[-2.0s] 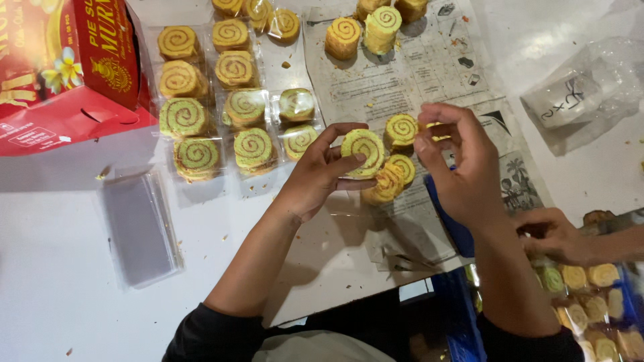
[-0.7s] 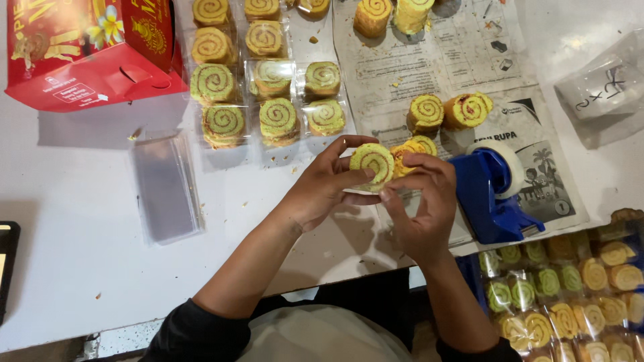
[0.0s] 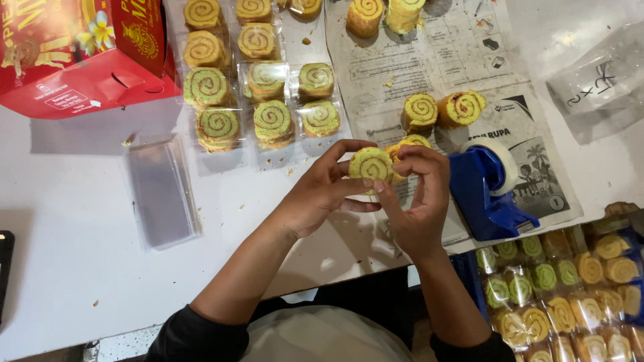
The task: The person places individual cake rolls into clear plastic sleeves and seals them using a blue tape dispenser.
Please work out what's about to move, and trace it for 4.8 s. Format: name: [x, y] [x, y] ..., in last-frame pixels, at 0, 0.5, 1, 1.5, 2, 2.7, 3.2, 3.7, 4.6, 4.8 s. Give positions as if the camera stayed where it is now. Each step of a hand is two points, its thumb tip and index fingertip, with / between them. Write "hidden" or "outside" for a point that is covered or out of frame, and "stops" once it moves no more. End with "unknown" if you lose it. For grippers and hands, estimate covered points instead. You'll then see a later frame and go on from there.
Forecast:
green spiral cake slice: [370, 169] [372, 175] [377, 183] [377, 187] [408, 204] [401, 193] [401, 192] [404, 192] [395, 192] [366, 196]
clear plastic sleeve: [370, 175] [372, 179] [376, 187] [377, 189] [408, 203] [403, 191] [403, 190] [403, 190] [395, 191] [367, 195]
left hand: [371, 183]/[375, 150] [374, 187]/[374, 155] [371, 191]/[378, 162] [376, 195]/[382, 165] [406, 209]/[411, 181] [401, 196]/[407, 170] [403, 195]/[409, 168] [393, 203]/[406, 169] [387, 202]/[394, 169] [360, 207]/[366, 175]
right hand: [375, 177]/[397, 171] [378, 187]/[391, 148] [381, 190]/[384, 162] [381, 194]/[385, 163] [435, 180]/[437, 150] [426, 191]/[422, 189] [424, 195]/[419, 193] [413, 196]/[420, 193] [399, 201]/[417, 180] [374, 203]/[380, 193]

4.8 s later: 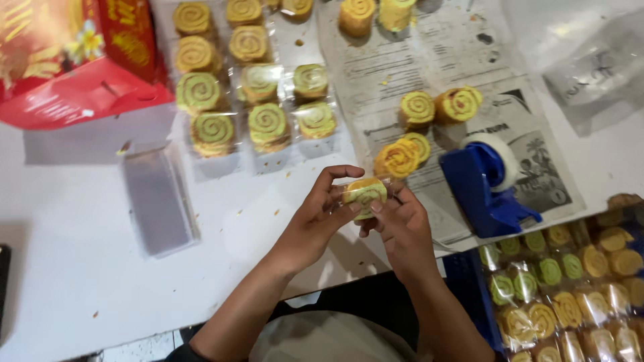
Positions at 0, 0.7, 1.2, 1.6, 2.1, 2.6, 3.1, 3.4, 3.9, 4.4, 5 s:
green spiral cake slice: [365, 196] [311, 207] [324, 208] [326, 206] [327, 207] [330, 208] [332, 209] [334, 207] [339, 203] [337, 205] [344, 218]
clear plastic sleeve: [366, 195] [320, 205] [327, 206] [328, 206] [328, 207] [330, 208] [330, 207] [334, 206] [336, 204] [336, 206] [343, 218]
left hand: [359, 207]/[365, 175] [302, 208]/[310, 189] [311, 211]/[318, 191] [318, 211]/[321, 187] [321, 217]/[322, 188] [323, 220]/[320, 188] [326, 221]/[321, 192] [327, 218]/[321, 189] [310, 212]/[305, 207] [307, 212]/[304, 209] [333, 224]/[329, 193]
right hand: [373, 203]/[380, 192] [341, 219]/[347, 198] [333, 222]/[351, 187] [328, 219]/[350, 182] [331, 222]/[355, 180] [337, 218]/[357, 181] [340, 216]/[362, 179] [341, 216]/[359, 182] [342, 211]/[365, 181] [341, 214]/[361, 182] [353, 222]/[381, 188]

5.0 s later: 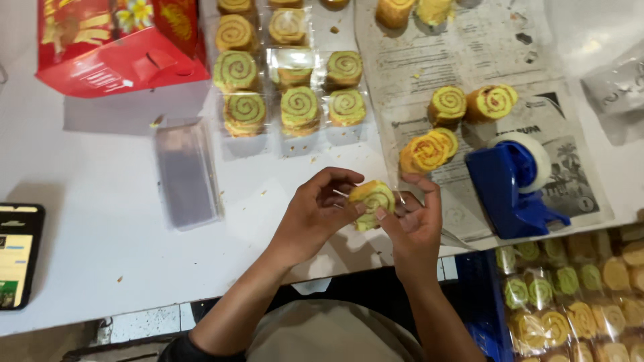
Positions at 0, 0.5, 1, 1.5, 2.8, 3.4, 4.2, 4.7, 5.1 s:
green spiral cake slice: [372, 203] [456, 240] [494, 215] [497, 209] [498, 218] [507, 219] [513, 228] [501, 238] [457, 267]
clear plastic sleeve: [371, 203] [455, 239] [494, 216] [498, 210] [496, 216] [499, 217] [501, 226] [492, 239] [458, 267]
strip of clear tape: hidden hidden [545, 201] [564, 213] [519, 239] [507, 238] [509, 249] hidden hidden
left hand: [364, 206]/[359, 177] [465, 249]/[456, 234] [504, 216]/[495, 210] [508, 210]/[501, 205] [505, 219]/[496, 211] [518, 223]/[506, 210] [519, 235]/[512, 219] [517, 238]/[501, 230] [458, 265]/[463, 270]
right hand: [381, 208]/[410, 177] [468, 246]/[493, 227] [563, 206]/[551, 206] [575, 230]/[569, 239] [528, 240]/[519, 244] [513, 234]/[516, 239] [508, 247]/[505, 249] [504, 257]/[517, 254] [470, 291]/[501, 288]

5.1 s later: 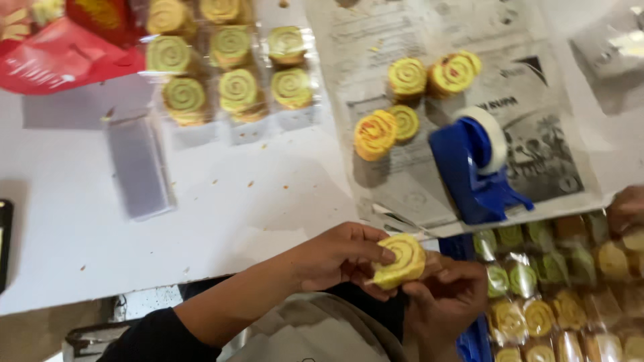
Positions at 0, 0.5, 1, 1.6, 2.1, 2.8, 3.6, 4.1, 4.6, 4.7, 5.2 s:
green spiral cake slice: [399, 259] [337, 301] [291, 186] [288, 80] stops
clear plastic sleeve: [401, 259] [357, 305] [292, 187] [288, 82] stops
green spiral cake slice: [408, 76] [408, 76] [408, 76] [408, 76] [408, 76] [408, 76] [408, 76] [405, 78] [407, 79] [405, 77] [385, 53]
clear plastic sleeve: hidden hidden hidden [141, 167] [141, 167] [83, 165] [255, 181] [283, 166] [281, 168] [279, 166] [270, 162]
left hand: [394, 258]/[405, 262] [329, 299]/[345, 306] [293, 186]/[284, 188] [208, 98]/[214, 83] [114, 178]/[82, 169] [79, 187]/[80, 192] [236, 149]/[273, 145] [279, 117]/[311, 119] [269, 116]/[307, 116] [266, 115]/[303, 115] [249, 109]/[292, 106]
right hand: [406, 286]/[445, 282] [532, 210]/[531, 203] [303, 227]/[298, 180] [296, 100]/[289, 60] [281, 116]/[276, 87] [188, 223]/[190, 203] [294, 232]/[296, 219] [414, 101]/[386, 64] [412, 91]/[387, 68] [402, 99]/[385, 71] [382, 82]/[368, 50]

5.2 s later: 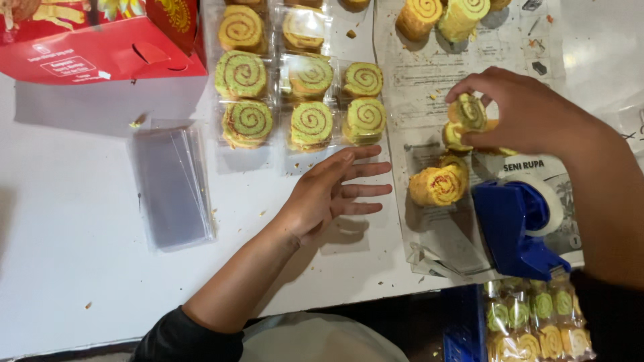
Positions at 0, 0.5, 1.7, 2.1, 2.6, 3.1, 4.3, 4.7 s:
green spiral cake slice: [469, 112] [375, 184] [348, 207] [337, 190] [344, 198] [342, 211] [346, 212] [347, 214]
clear plastic sleeve: [347, 204] [365, 199] [353, 192] [332, 207] [342, 205] [342, 213] [348, 214] [349, 214]
left hand: [351, 153]/[378, 150] [372, 190]/[381, 164] [347, 213]/[368, 179] [334, 197]/[351, 161] [327, 201]/[352, 169] [338, 215]/[355, 171] [346, 238]/[363, 172] [346, 232]/[362, 177]
right hand: [466, 140]/[451, 104] [359, 207]/[354, 162] [374, 164]/[382, 136] [394, 204]/[380, 196] [331, 228]/[337, 159] [336, 237]/[333, 180] [352, 228]/[378, 193] [375, 193]/[408, 140]

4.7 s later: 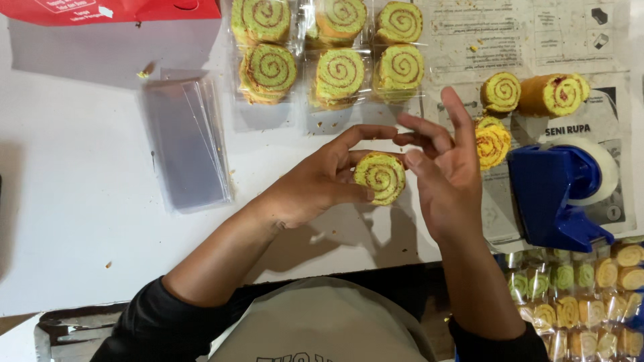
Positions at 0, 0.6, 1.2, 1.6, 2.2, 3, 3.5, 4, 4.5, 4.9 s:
green spiral cake slice: [379, 177] [374, 171] [379, 172] [378, 170] [388, 163] [382, 177] [382, 178] [382, 180] [378, 176] [378, 174]
clear plastic sleeve: [379, 177] [372, 175] [378, 173] [377, 170] [391, 162] [387, 180] [387, 178] [385, 180] [382, 177] [381, 175]
left hand: [378, 196]/[396, 136] [368, 188]/[389, 135] [376, 188]/[392, 135] [373, 181]/[390, 132] [387, 178]/[390, 126] [387, 183]/[391, 161] [391, 185]/[395, 163] [393, 190]/[394, 166] [389, 181]/[388, 158] [386, 182]/[388, 160]
right hand: [410, 154]/[449, 95] [385, 185]/[384, 179] [381, 199]/[382, 192] [382, 195]/[380, 196] [392, 189]/[394, 174] [401, 194]/[406, 195] [403, 188]/[413, 189] [404, 186]/[409, 186] [401, 187]/[412, 175] [406, 182]/[408, 181]

